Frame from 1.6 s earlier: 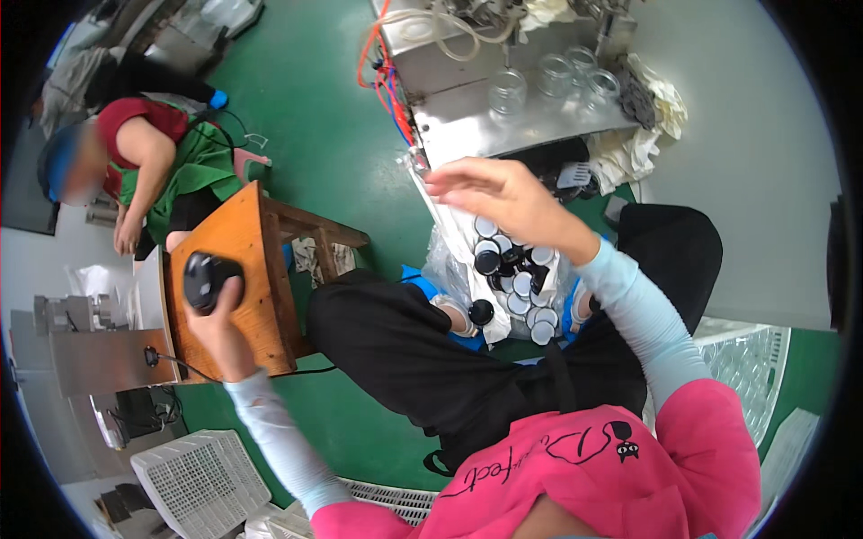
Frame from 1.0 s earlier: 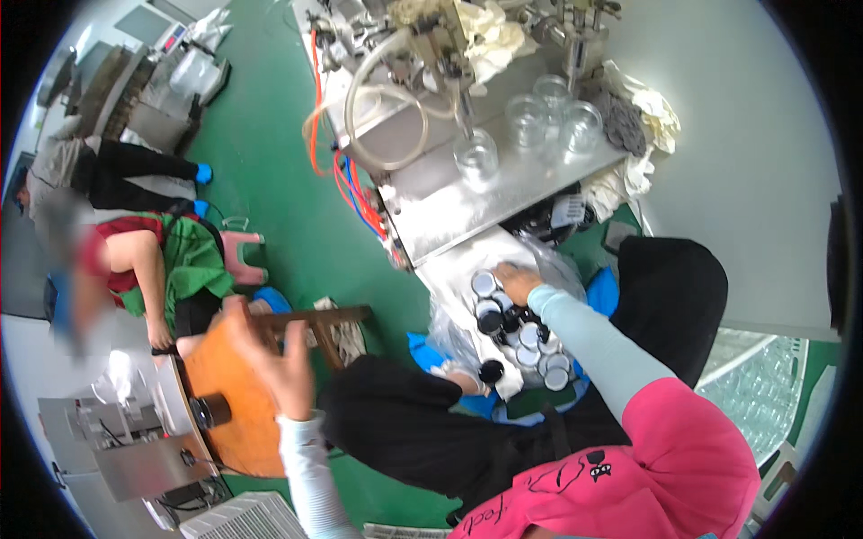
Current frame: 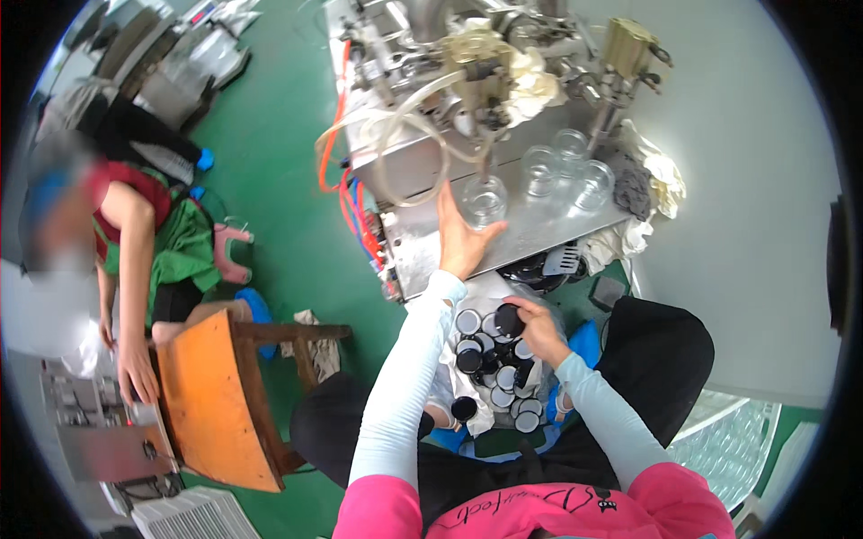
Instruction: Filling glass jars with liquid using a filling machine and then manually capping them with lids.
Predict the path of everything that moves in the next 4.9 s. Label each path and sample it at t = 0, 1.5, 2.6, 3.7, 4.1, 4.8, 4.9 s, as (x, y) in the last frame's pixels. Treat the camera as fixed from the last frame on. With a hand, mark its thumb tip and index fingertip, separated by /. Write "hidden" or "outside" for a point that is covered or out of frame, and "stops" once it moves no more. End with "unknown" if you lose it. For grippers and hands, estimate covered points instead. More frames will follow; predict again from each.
glass jar: (484, 199) (488, 200) (464, 239) (455, 465) (455, 456) (206, 423) (201, 420)
glass jar: (538, 170) (538, 170) (490, 195) stops
black lid with white liner: (508, 319) (529, 344) (503, 227) (455, 484) (456, 481) (193, 423) (189, 420)
left hand: (497, 221)/(450, 179) (471, 238)/(433, 198) (482, 255)/(444, 224) (487, 459)/(476, 402) (486, 470)/(466, 400) (207, 413)/(188, 405) (199, 413)/(172, 412)
right hand: (519, 308)/(507, 300) (546, 320)/(514, 327) (494, 232)/(498, 215) (463, 480)/(446, 477) (452, 484)/(441, 475) (512, 279)/(504, 250) (538, 257)/(531, 230)

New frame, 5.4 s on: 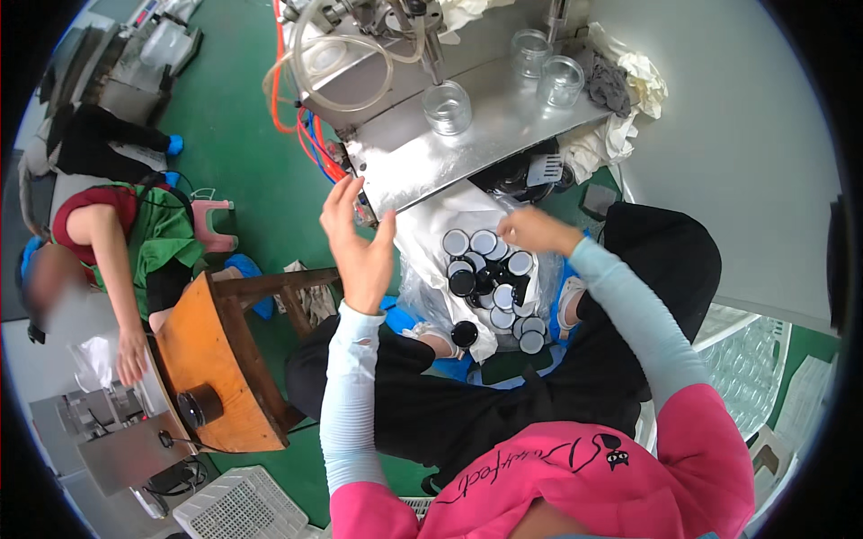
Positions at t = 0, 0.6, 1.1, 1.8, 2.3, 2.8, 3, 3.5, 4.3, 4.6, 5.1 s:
glass jar: (446, 108) (446, 108) (446, 108) (446, 108) (458, 113) (430, 157) (437, 158) (437, 158) (428, 159) (459, 223) (372, 294)
glass jar: (560, 82) (560, 82) (560, 82) (560, 82) (572, 82) (458, 113) (461, 111) (454, 112) stops
black lid with white liner: hidden hidden (508, 254) (575, 211) (580, 102) (475, 133) (478, 129) (564, 197) (551, 244) (464, 221) (350, 308)
left hand: (388, 217)/(361, 182) (406, 216)/(390, 188) (362, 208)/(370, 205) (373, 172)/(355, 157) (479, 129)/(430, 97) (447, 170)/(392, 142) (363, 188)/(321, 179) (369, 203)/(375, 200) (454, 178)/(409, 150) (489, 244)/(441, 195) (494, 411)/(485, 351)
right hand: (508, 237)/(501, 231) (503, 269)/(501, 265) (505, 243)/(496, 238) (581, 180)/(570, 177) (572, 108)/(574, 98) (477, 135)/(475, 125) (475, 134)/(473, 122) (541, 200)/(535, 188) (576, 202)/(528, 216) (459, 240)/(446, 198) (479, 515)/(463, 512)

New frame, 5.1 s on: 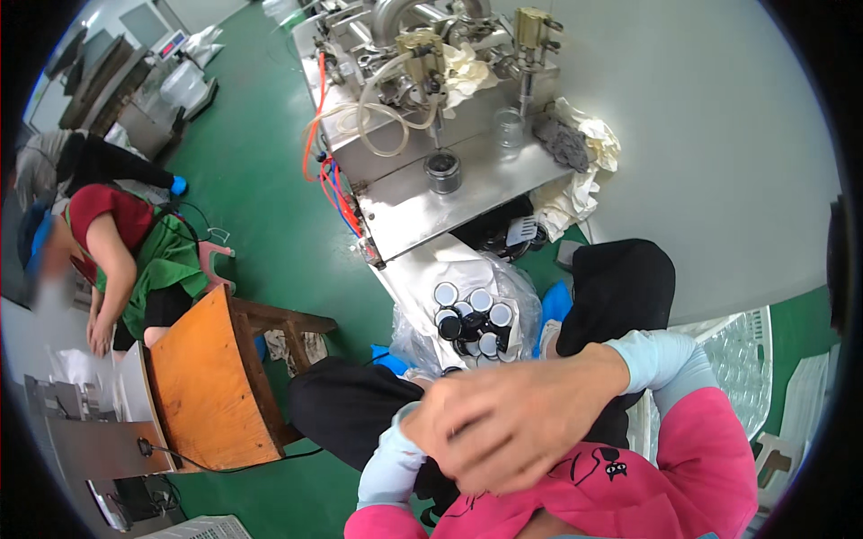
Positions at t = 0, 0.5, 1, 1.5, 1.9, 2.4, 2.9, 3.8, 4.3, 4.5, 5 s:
glass jar: (377, 305) (287, 365) (203, 409) (203, 412) hidden hidden hidden hidden hidden hidden hidden
glass jar: (442, 171) (442, 171) (442, 171) (442, 171) (428, 198) (420, 207) (420, 207) (428, 213) (449, 297) (462, 355) hidden
glass jar: (508, 128) (508, 128) (508, 128) (505, 153) (456, 169) (445, 169) stops
black lid with white liner: (364, 301) (271, 365) (188, 410) (190, 414) hidden hidden hidden hidden hidden hidden hidden
black lid with white liner: hidden hidden hidden hidden hidden hidden (486, 306) (475, 214) (473, 293) (470, 347) (472, 363)
left hand: (490, 388)/(478, 326) (318, 374)/(278, 350) (193, 399)/(148, 408) (444, 202)/(399, 172) (449, 214)/(412, 189) (342, 245)/(340, 246) (362, 258)/(369, 256) (451, 232)/(418, 205) (471, 309)/(460, 274) (474, 346)/(460, 304) (494, 368)/(484, 322)
right hand: (492, 474)/(476, 469) (460, 329)/(438, 287) (492, 217)/(487, 198) (509, 160)/(507, 156) (466, 180)/(463, 177) (476, 217)/(477, 224) (482, 325)/(482, 321) (482, 194)/(466, 194) (464, 356)/(442, 321) (471, 393)/(450, 348) (526, 536)/(499, 515)

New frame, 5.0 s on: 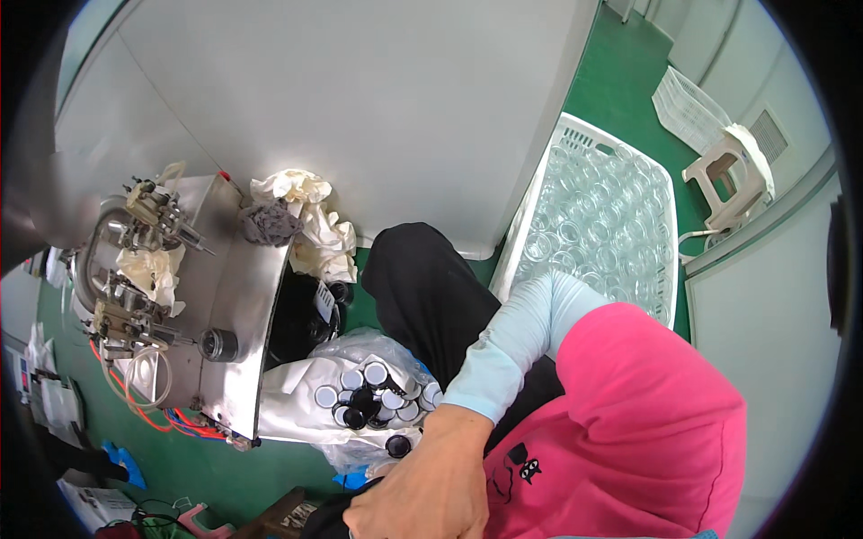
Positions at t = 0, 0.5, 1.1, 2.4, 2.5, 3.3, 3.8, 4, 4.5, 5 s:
black lid with white liner: (311, 493) (319, 505) (238, 531) hidden hidden hidden hidden hidden hidden hidden
bunch of empty glass jars: hidden hidden hidden hidden hidden hidden (430, 239) (279, 299) (246, 267) (236, 281)
left hand: (350, 466)/(307, 449) (340, 501)/(313, 484) outside (221, 416)/(187, 419) (214, 414)/(184, 417) (235, 516)/(198, 527) (255, 440)/(221, 438) (263, 454)/(232, 453) (263, 428)/(234, 421) (254, 341)/(216, 344)
right hand: outside (352, 534)/(338, 527) (367, 487)/(322, 466) (648, 250)/(639, 211) (640, 245)/(633, 208) (639, 229)/(631, 221) (468, 223)/(441, 220) (297, 290)/(282, 296) (255, 269)/(235, 268) (267, 324)/(262, 317)

